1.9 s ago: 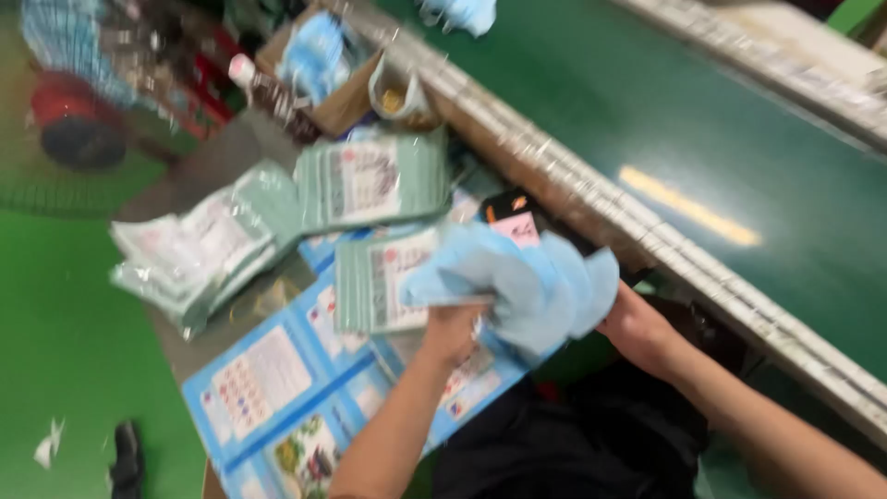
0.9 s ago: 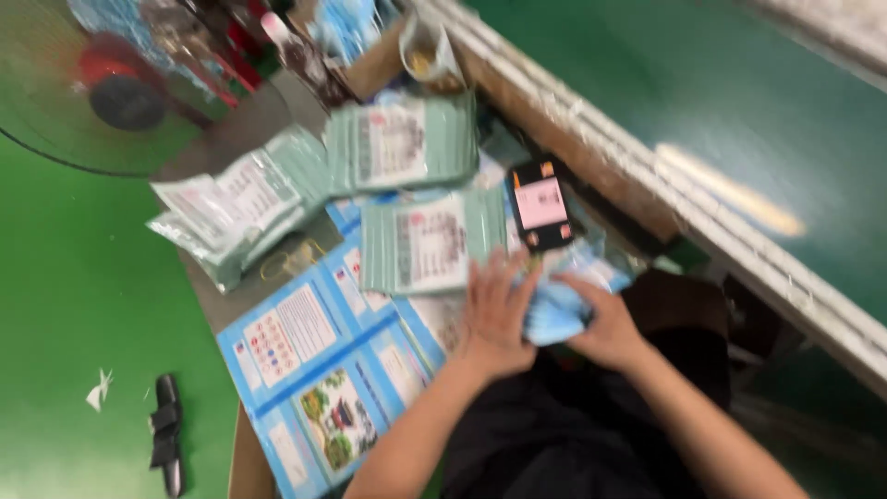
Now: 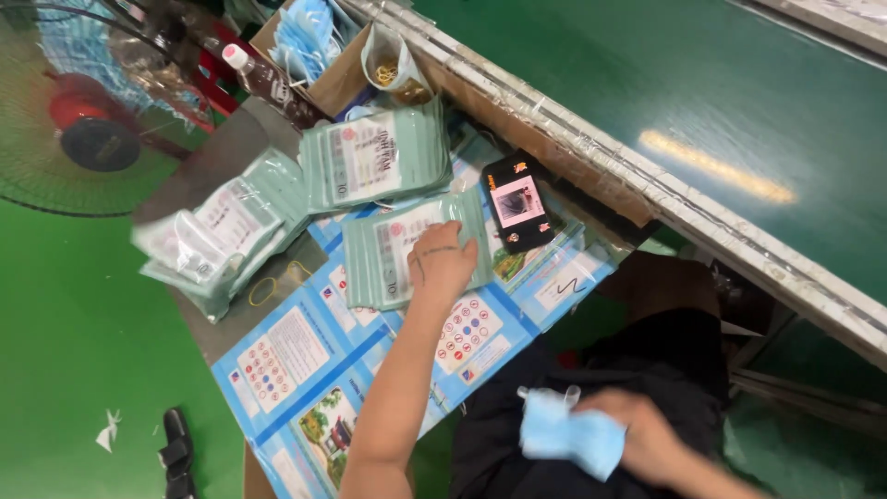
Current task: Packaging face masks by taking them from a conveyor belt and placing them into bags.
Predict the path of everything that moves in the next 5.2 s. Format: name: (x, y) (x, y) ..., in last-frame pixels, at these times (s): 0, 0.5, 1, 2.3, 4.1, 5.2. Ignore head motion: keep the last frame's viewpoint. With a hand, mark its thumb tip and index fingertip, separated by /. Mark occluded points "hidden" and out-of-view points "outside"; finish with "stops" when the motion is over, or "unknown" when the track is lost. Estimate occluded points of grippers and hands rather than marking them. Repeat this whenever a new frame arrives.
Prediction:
stack of blue face masks: (571, 435) (609, 330) (647, 355) (605, 372) hidden hidden
green printed zip bag: (419, 247) (426, 239) (526, 270) (615, 357) hidden hidden
stack of blue face masks: hidden hidden hidden outside (495, 10) (568, 305)
left hand: (473, 232)/(464, 218) (457, 248)/(447, 229) (540, 307)/(553, 284) (590, 337)/(590, 334) (508, 70)/(502, 46) (564, 318)/(548, 247)
right hand: (588, 434)/(576, 419) (620, 343)/(617, 328) (630, 375)/(634, 345) (678, 376)/(666, 342) (625, 331)/(616, 291) (570, 328)/(576, 292)

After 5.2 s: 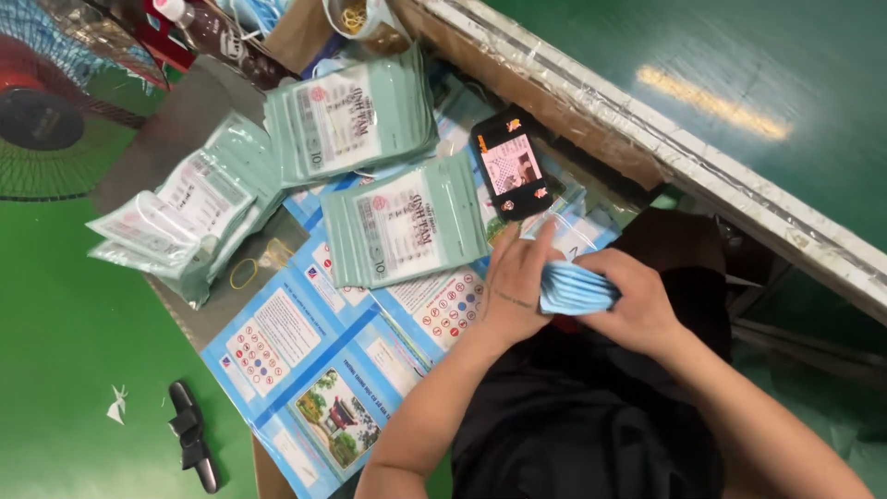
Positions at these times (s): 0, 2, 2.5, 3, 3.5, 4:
stack of blue face masks: (574, 288) hidden hidden (606, 276) (552, 339) (574, 448)
left hand: (567, 291)/(549, 219) outside outside (524, 270)/(531, 260) (495, 286)/(488, 254) (452, 206)/(429, 184)

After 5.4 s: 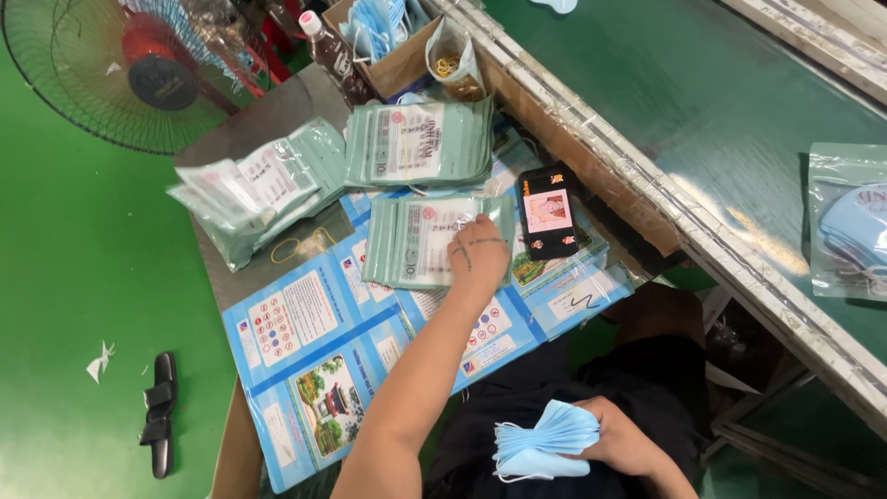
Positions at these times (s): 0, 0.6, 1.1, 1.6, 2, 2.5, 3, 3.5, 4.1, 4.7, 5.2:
stack of blue face masks: (546, 441) (614, 295) (615, 320) (610, 322) (611, 325) (624, 314) (566, 308) (559, 381) (585, 361) (706, 378) hidden
green printed zip bag: (443, 241) (541, 272) (543, 272) (520, 244) (521, 236) (556, 263) (580, 296) (563, 367) (578, 328) (719, 348) (872, 315)
left hand: (491, 237)/(484, 230) (581, 311)/(574, 294) (579, 331)/(576, 296) (537, 303)/(556, 268) (551, 297)/(557, 253) (582, 327)/(587, 256) (604, 371)/(611, 294) (585, 383)/(574, 349) (585, 332)/(577, 331) (691, 293)/(687, 255) (633, 51)/outside
right hand: (560, 456)/(549, 439) (597, 309)/(587, 307) (585, 323)/(581, 324) (609, 340)/(608, 322) (624, 346)/(627, 324) (614, 319)/(626, 304) (604, 365)/(607, 350) (585, 413)/(584, 383) (618, 388)/(614, 336) (824, 449)/(825, 446) unknown

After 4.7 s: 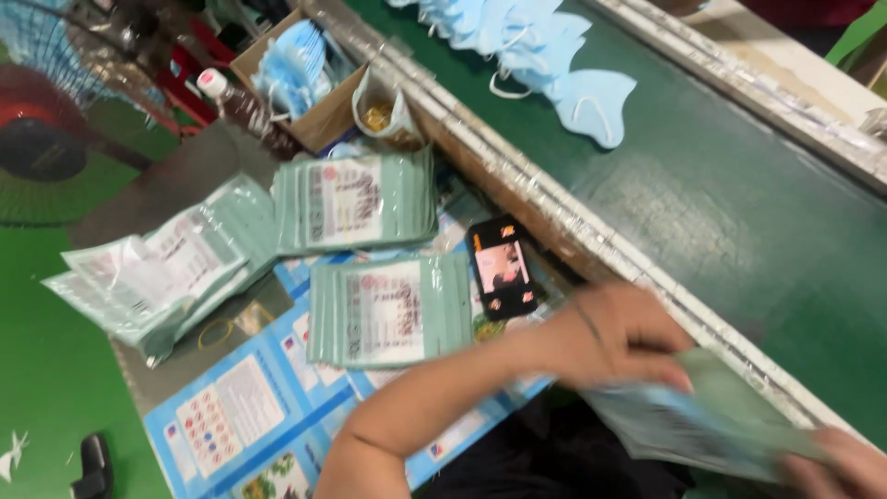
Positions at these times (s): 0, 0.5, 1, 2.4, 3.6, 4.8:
green printed zip bag: (700, 419) (842, 386) outside outside hidden hidden
single blue face mask: (595, 105) (595, 105) (697, 88) hidden hidden hidden
stack of blue face masks: (527, 39) (537, 17) (632, 53) (567, 204) (548, 373) outside
green printed zip bag: (395, 312) (395, 312) (395, 312) (395, 312) (395, 312) (367, 314)
left hand: (671, 381)/(659, 332) (573, 98)/(569, 33) (680, 133)/(677, 77) (520, 251)/(514, 216) (521, 394)/(534, 312) (418, 304)/(391, 285)

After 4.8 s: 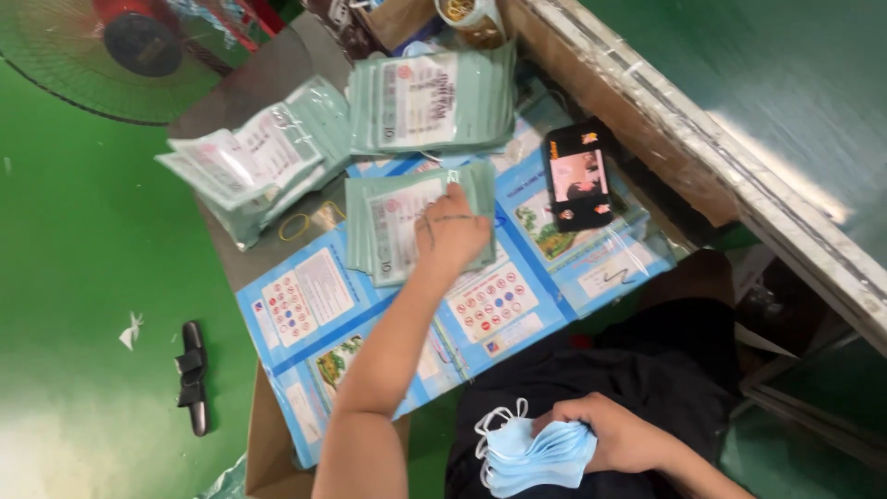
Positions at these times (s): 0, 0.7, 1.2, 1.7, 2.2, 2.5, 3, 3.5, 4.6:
stack of blue face masks: (538, 455) (642, 345) (665, 320) (663, 373) (707, 341) (656, 323) (612, 332) (654, 380) (648, 406)
green printed zip bag: (427, 222) (428, 213) (574, 269) (635, 273) (617, 301) (594, 302) (621, 333) (658, 364) (660, 400)
left hand: (479, 218)/(453, 198) (447, 209)/(435, 184) (623, 324)/(634, 278) (635, 334)/(658, 298) (631, 340)/(631, 270) (633, 341)/(618, 254) (660, 390)/(693, 319) (631, 354)/(625, 333) (641, 390)/(614, 372)
right hand: (559, 467)/(541, 437) (655, 355)/(649, 336) (642, 330)/(664, 307) (685, 360)/(685, 330) (706, 339)/(736, 314) (662, 349)/(675, 313) (672, 369)/(673, 355) (669, 385)/(653, 365) (668, 427)/(683, 431)

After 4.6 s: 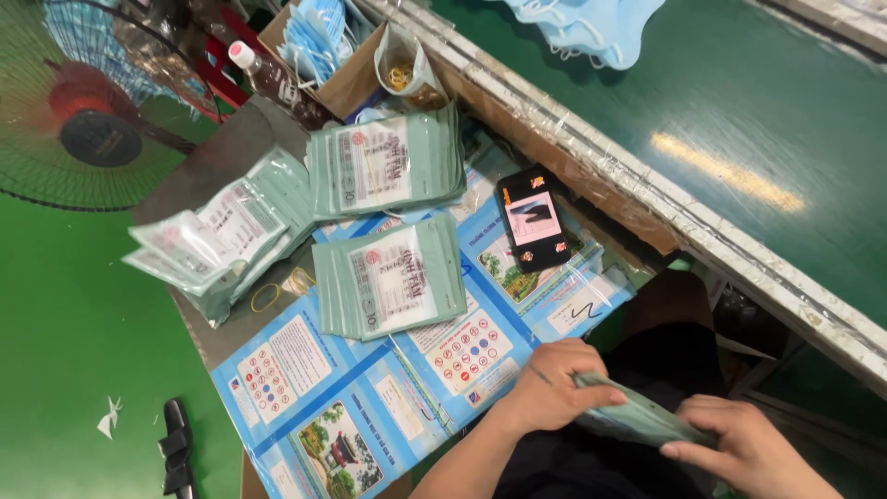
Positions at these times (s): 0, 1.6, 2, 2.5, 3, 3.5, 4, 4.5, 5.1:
stack of blue face masks: (626, 423) outside outside hidden hidden hidden hidden hidden hidden
green printed zip bag: (638, 416) outside outside hidden hidden hidden hidden hidden hidden
stack of blue face masks: (589, 25) (650, 79) (545, 329) (534, 332) (537, 322) (560, 383) (577, 462) (582, 344) (624, 383)
green printed zip bag: (396, 277) (396, 277) (396, 277) (396, 277) (396, 277) (396, 277) (400, 269) (510, 331) (544, 323)
left hand: (626, 410)/(598, 396) (605, 132)/(615, 106) (530, 371)/(508, 311) (546, 358)/(539, 283) (559, 331)/(547, 259) (502, 300)/(495, 260) (448, 255)/(432, 243) (560, 351)/(550, 314) (571, 357)/(574, 323)

